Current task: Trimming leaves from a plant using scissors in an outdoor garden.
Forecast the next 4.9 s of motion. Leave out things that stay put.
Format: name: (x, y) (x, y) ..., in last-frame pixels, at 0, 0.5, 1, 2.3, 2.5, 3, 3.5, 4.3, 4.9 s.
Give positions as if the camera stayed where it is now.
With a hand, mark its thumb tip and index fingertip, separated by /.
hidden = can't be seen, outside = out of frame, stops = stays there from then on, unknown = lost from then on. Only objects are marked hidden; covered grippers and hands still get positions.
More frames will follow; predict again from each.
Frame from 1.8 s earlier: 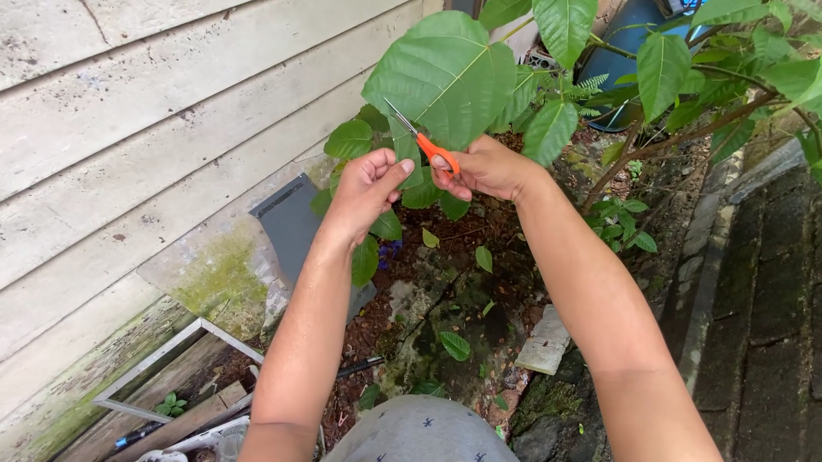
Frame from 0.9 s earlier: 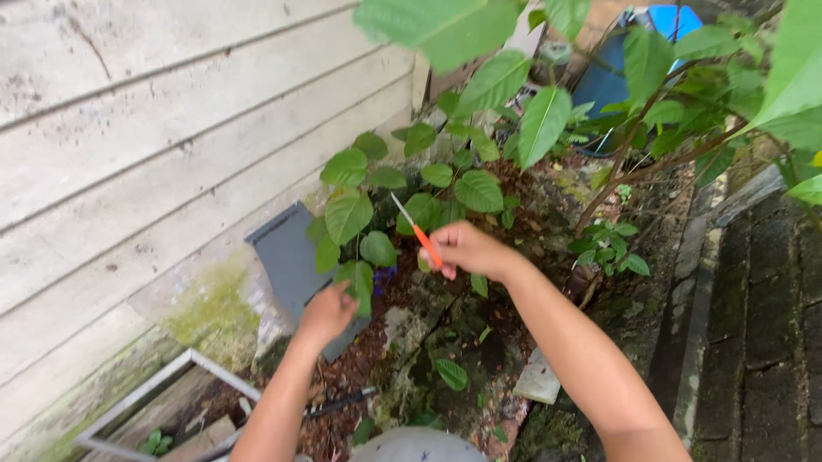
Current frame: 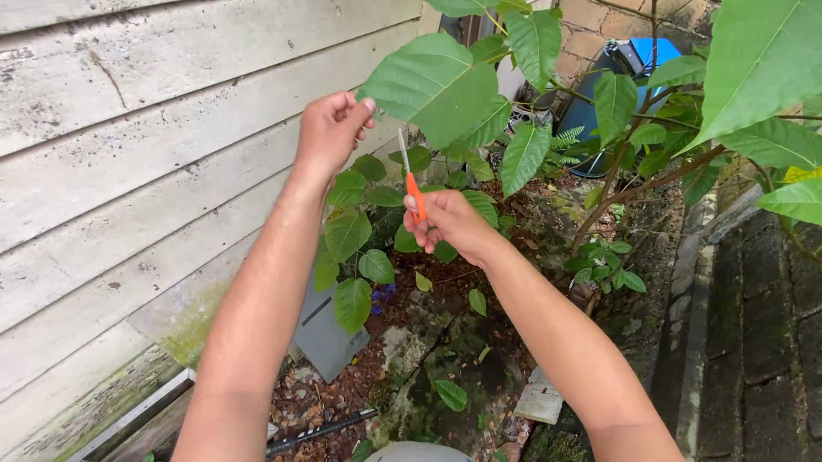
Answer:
orange-handled scissors: (411, 184) (390, 176) (388, 168) (391, 167) (389, 166) (424, 231) (433, 253) (428, 230) (404, 196)
large green leaf on a branch: (434, 85) (431, 122) (429, 117) (429, 131) (425, 82) (425, 82) (425, 82) (434, 75) (428, 118)
left hand: (368, 103)/(367, 118) (367, 143)/(372, 151) (370, 143)/(373, 151) (368, 144)/(372, 146) (369, 147)/(374, 148) (363, 274)/(368, 264) (340, 222)/(348, 223) (385, 85)/(383, 94) (389, 129)/(385, 139)
right hand: (406, 200)/(407, 224) (385, 188)/(384, 218) (383, 183)/(382, 208) (385, 182)/(389, 205) (384, 184)/(389, 206) (421, 248)/(423, 266) (430, 270)/(432, 289) (421, 248)/(420, 268) (397, 213)/(392, 242)

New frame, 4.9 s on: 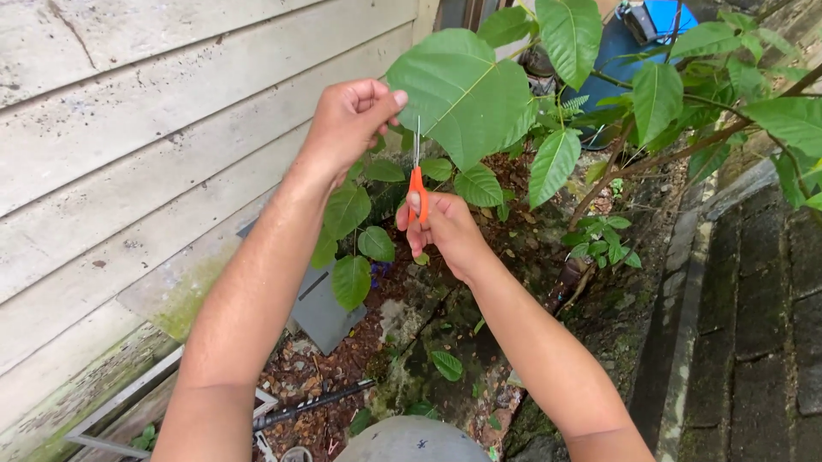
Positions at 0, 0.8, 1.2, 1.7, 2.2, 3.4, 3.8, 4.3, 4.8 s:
orange-handled scissors: (416, 177) (420, 174) (419, 176) (422, 170) (419, 168) (414, 165) (414, 211) (449, 239) (495, 208)
large green leaf on a branch: (460, 94) (465, 115) (464, 124) (468, 134) (464, 132) (478, 43) (478, 43) (478, 43) (500, 63)
small triangular leaf cutting: hidden hidden hidden hidden hidden (398, 138) (382, 188) hidden hidden
left hand: (401, 100)/(396, 113) (396, 119)/(398, 132) (397, 130)/(398, 140) (398, 139)/(398, 150) (396, 142)/(396, 152) (398, 159)/(397, 168) (376, 196)/(375, 197) (408, 170)/(413, 170) (454, 89)/(451, 110)
right hand: (408, 196)/(401, 227) (411, 192)/(408, 217) (413, 192)/(411, 218) (417, 185)/(416, 213) (414, 186)/(415, 211) (407, 181)/(410, 205) (411, 225)/(411, 245) (446, 251)/(446, 273) (492, 228)/(479, 244)

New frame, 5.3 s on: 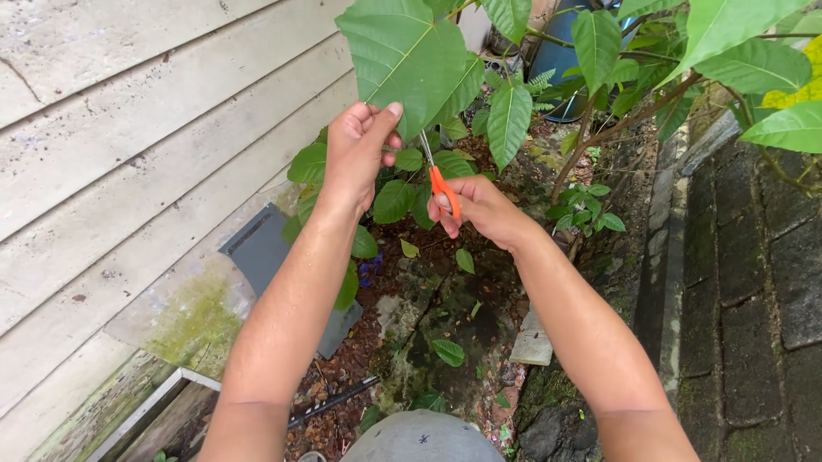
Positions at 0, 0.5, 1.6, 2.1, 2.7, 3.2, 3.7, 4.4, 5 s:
orange-handled scissors: (435, 177) (431, 183) (421, 175) (419, 175) (413, 172) (409, 168) (407, 170) (400, 166) (405, 173)
large green leaf on a branch: (405, 60) (389, 68) (398, 82) (400, 87) (400, 96) (398, 94) (396, 101) (398, 100) (402, 105)
left hand: (395, 110)/(395, 122) (376, 120)/(381, 129) (392, 143)/(390, 147) (397, 150)/(393, 159) (397, 159)/(393, 167) (394, 161)/(390, 168) (390, 162)/(386, 169) (392, 170)/(388, 175) (377, 142)/(378, 146)
right hand: (435, 196)/(434, 218) (432, 203)/(429, 227) (419, 195)/(424, 217) (417, 195)/(424, 218) (410, 189)/(420, 214) (407, 185)/(415, 210) stops

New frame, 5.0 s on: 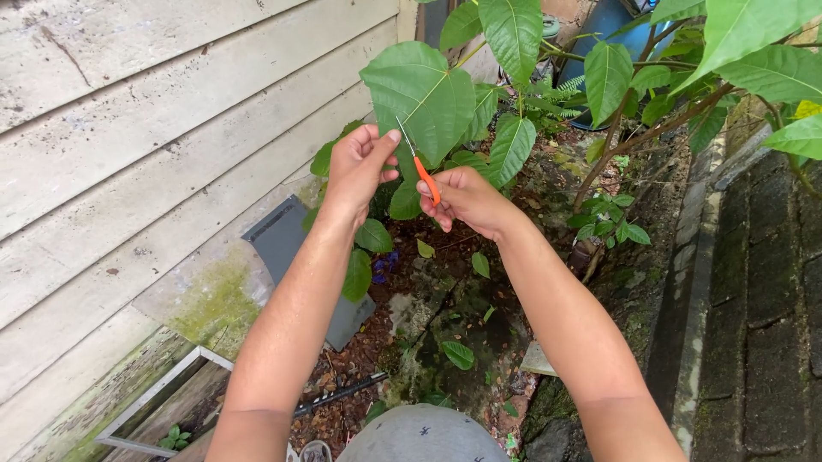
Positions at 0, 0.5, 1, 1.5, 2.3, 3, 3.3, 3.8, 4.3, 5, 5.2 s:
orange-handled scissors: (420, 167) (414, 162) (416, 154) (413, 143) (439, 217) (454, 258) (449, 255) (445, 263) (453, 258) (444, 286) (439, 291)
large green leaf on a branch: (420, 100) (417, 107) (427, 110) (442, 96) (442, 63) (442, 28) stops
long narrow leaf strip: (407, 163) (402, 162) (403, 164) (405, 166) (394, 210) (417, 247) (419, 253) (414, 257) (417, 260) (419, 228) (422, 225)
left hand: (394, 136)/(396, 140) (391, 145)/(393, 146) (397, 155)/(396, 158) (402, 166)/(401, 168) (391, 216)/(393, 217) (416, 250)/(416, 252) (420, 252)/(419, 253) (416, 251)/(416, 251) (418, 253)/(419, 252) (409, 217)/(405, 212) (412, 218)/(405, 208)
right hand: (416, 183)/(423, 206) (412, 178)/(418, 205) (419, 171)/(425, 195) (417, 157)/(423, 182) (444, 226)/(446, 250) (455, 271)/(458, 289) (448, 272)/(456, 287) (445, 284)/(454, 292) (450, 277)/(457, 289) (445, 296)/(438, 314) (443, 304)/(431, 319)

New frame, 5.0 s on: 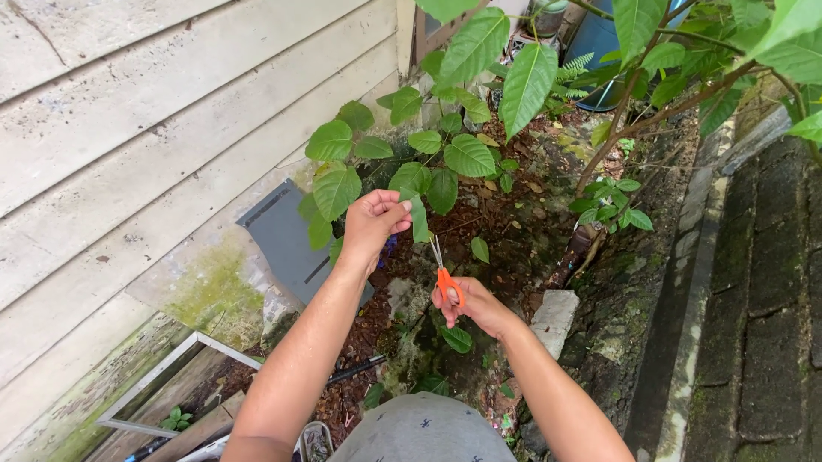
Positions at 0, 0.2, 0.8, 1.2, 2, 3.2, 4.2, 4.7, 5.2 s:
long narrow leaf strip: (417, 217) (421, 214) (426, 216) (428, 217) (427, 210) (426, 217) (430, 221) (429, 229) (433, 229)
left hand: (407, 205)/(403, 200) (411, 206)/(403, 196) (416, 206)/(407, 195) (419, 210)/(409, 197) (419, 212)/(411, 198) (426, 223)/(419, 207) (432, 229)/(426, 222) stops
right hand: (445, 287)/(437, 304) (442, 296)/(430, 310) (430, 291)/(431, 302) (431, 281)/(433, 294) (430, 273)/(419, 289) (436, 274)/(429, 289) (429, 279)/(431, 291) (432, 280)/(434, 292) (436, 285)/(434, 294)

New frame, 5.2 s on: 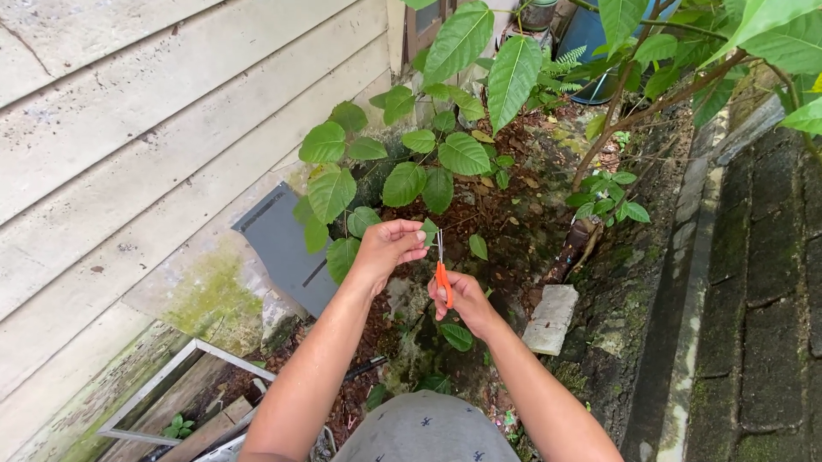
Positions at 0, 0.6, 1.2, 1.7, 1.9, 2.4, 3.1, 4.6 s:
orange-handled scissors: (442, 271) (439, 275) (437, 277) (470, 233) (487, 165) (477, 75) (447, 128) (442, 134)
large green leaf on a branch: (419, 4) (419, 4) (419, 4) (419, 4) (419, 4) outside (404, 21) (416, 62)
long narrow leaf strip: (429, 231) (433, 238) (428, 254) hidden hidden hidden hidden hidden
left hand: (423, 235)/(424, 230) (425, 238)/(425, 233) (424, 256)/(426, 250) (386, 272)/(385, 281) (363, 191)/(371, 207) (423, 31)/(432, 44) (406, 93)/(412, 96) (424, 130)/(426, 136)
right hand: (433, 287)/(431, 296) (432, 289)/(426, 297) (429, 292)/(434, 303) (469, 245)/(461, 265) (502, 181)/(478, 209) (483, 80)/(475, 136) (452, 143)/(458, 179) (442, 145)/(451, 180)

